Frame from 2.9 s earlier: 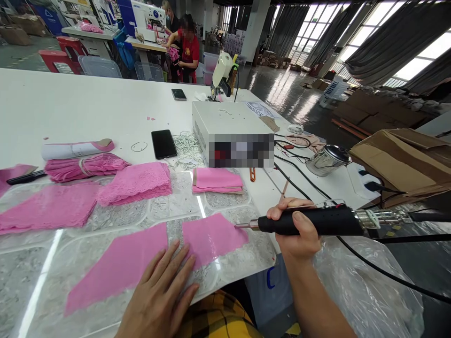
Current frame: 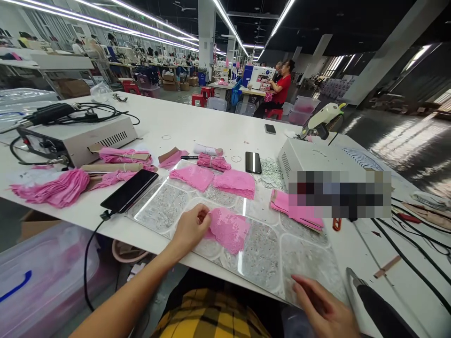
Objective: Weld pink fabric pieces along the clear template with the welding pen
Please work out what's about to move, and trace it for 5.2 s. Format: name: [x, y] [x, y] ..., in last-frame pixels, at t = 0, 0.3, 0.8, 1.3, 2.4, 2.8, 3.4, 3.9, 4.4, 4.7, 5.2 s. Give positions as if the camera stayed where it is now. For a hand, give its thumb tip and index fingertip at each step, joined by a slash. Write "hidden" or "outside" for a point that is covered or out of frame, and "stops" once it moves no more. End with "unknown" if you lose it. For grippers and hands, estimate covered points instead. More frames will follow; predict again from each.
pink lace piece: [228, 229] [227, 230] [228, 231] [227, 232] [224, 229] [224, 221] [196, 176] [228, 181] [232, 182] [222, 194] [210, 226]
left hand: [208, 215]/[209, 217] [200, 223]/[203, 223] [197, 227]/[201, 227] [197, 226]/[199, 229] [191, 230]/[198, 224] [191, 214]/[194, 221] [181, 166]/[184, 161] [212, 181]/[214, 177] [227, 175]/[227, 170] [205, 192]/[204, 197] [216, 190]/[215, 187]
right hand: [292, 289]/[289, 281] [254, 228]/[253, 227] [248, 221]/[247, 226] [247, 221]/[247, 225] [242, 249]/[238, 243] [241, 225]/[243, 232] [207, 180]/[205, 185] [243, 185]/[240, 179] [247, 181]/[242, 180] [238, 202]/[230, 201] [234, 192]/[227, 189]

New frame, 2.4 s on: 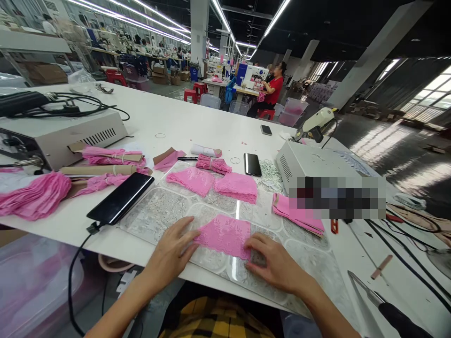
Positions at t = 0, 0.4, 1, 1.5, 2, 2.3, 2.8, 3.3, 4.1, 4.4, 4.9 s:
pink lace piece: [225, 236] [225, 227] [194, 179] [228, 184] [232, 186] [223, 198] [211, 234] stops
pink lace piece: hidden hidden hidden hidden hidden hidden hidden [236, 182] [228, 183] [242, 180] [283, 207]
left hand: [194, 241]/[201, 234] [193, 224]/[197, 231] [179, 169]/[181, 164] [214, 186]/[215, 181] [229, 179]/[229, 174] [207, 198]/[206, 204] [218, 196]/[217, 191] [223, 193]/[224, 186] [226, 181]/[225, 175] [241, 182]/[235, 177] [256, 211]/[259, 208]
right hand: [250, 260]/[245, 253] [249, 234]/[250, 242] [208, 185]/[206, 190] [245, 189]/[242, 183] [250, 185]/[244, 184] [242, 208]/[233, 208] [237, 197]/[230, 194] [231, 189]/[230, 193] [230, 178]/[224, 179] [244, 167]/[239, 166] [300, 204]/[297, 210]

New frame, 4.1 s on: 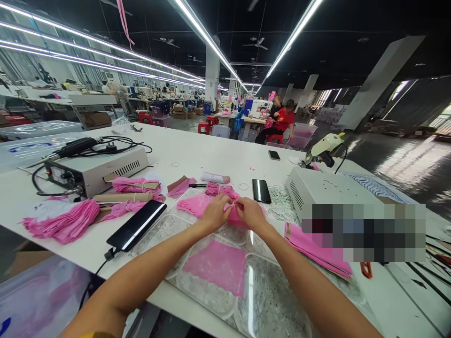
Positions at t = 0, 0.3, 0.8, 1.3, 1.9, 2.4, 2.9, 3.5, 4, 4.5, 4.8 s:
pink lace piece: [237, 210] [250, 208] [296, 240] [307, 296] stops
plain pink fabric piece: hidden hidden hidden hidden [310, 238] [304, 236] [306, 235] [293, 287] [296, 287] [292, 287] [291, 285]
left hand: [235, 208]/[234, 202] [251, 210]/[244, 204] [268, 242]/[271, 239] [276, 250]/[278, 257] [303, 237]/[301, 230] [303, 234]/[301, 228] [308, 228]/[304, 223] [274, 282]/[278, 292] [275, 282]/[276, 289] [274, 283]/[276, 290] [271, 288]/[274, 297]
right hand: [239, 206]/[233, 206] [252, 194]/[247, 193] [315, 237]/[314, 244] [352, 290]/[351, 299] [340, 256]/[333, 257] [329, 249]/[318, 245] [330, 245]/[322, 243] [330, 316]/[319, 316] [286, 306]/[283, 309] [295, 302]/[292, 296] [290, 304]/[284, 307]

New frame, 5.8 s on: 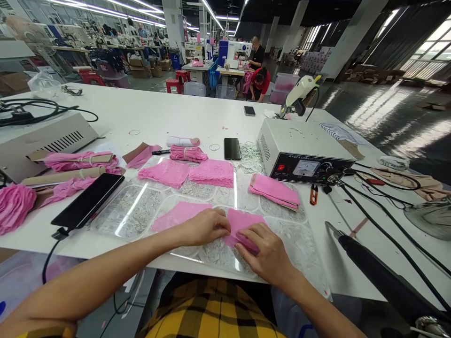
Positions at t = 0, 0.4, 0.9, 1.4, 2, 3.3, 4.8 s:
plain pink fabric piece: [245, 226] [246, 239] [246, 239] [246, 239] [246, 239] [255, 230] [251, 231]
plain pink fabric piece: [245, 224] [245, 223] [192, 218] [197, 220] [185, 220] [186, 214] [186, 214]
left hand: [226, 232]/[229, 239] [223, 233]/[227, 239] [192, 187]/[202, 203] [185, 216]/[189, 210] [165, 215]/[173, 213] [257, 247]/[269, 230] [245, 211]/[245, 216]
right hand: [238, 242]/[237, 237] [268, 230]/[261, 228] [197, 209]/[188, 215] [220, 210]/[219, 209] [207, 209]/[203, 207] [299, 251]/[293, 249] [285, 240]/[283, 245]

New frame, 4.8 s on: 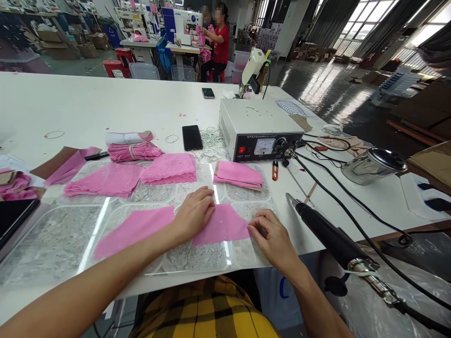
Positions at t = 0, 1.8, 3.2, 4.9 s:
black welding pen: [330, 237] [331, 240] [353, 243] hidden
left hand: [211, 206]/[212, 210] [234, 244]/[250, 228] unknown
right hand: [252, 225]/[250, 230] [304, 231]/[336, 220] [361, 246]/[333, 225] unknown

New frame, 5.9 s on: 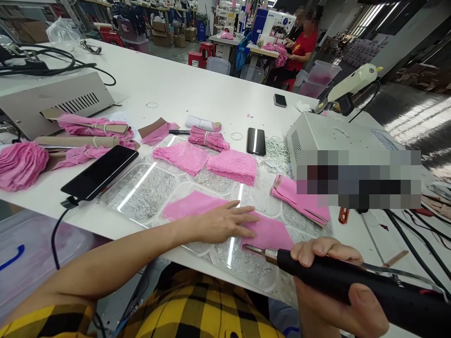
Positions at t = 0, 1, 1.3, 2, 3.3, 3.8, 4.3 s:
black welding pen: [349, 282] [340, 276] [312, 264] [301, 255] [293, 249] [231, 221] [185, 215]
left hand: [235, 229]/[254, 237] [216, 221]/[230, 218] [201, 239]/[215, 230] [202, 245]/[218, 225] [201, 245]/[217, 223] [155, 206]/[175, 208] [155, 210]/[174, 214]
right hand: [358, 287]/[332, 256] [348, 279]/[327, 252] [319, 267]/[302, 243] [307, 258]/[291, 235] [296, 249]/[285, 232] [234, 218]/[230, 201] [183, 210]/[183, 194]

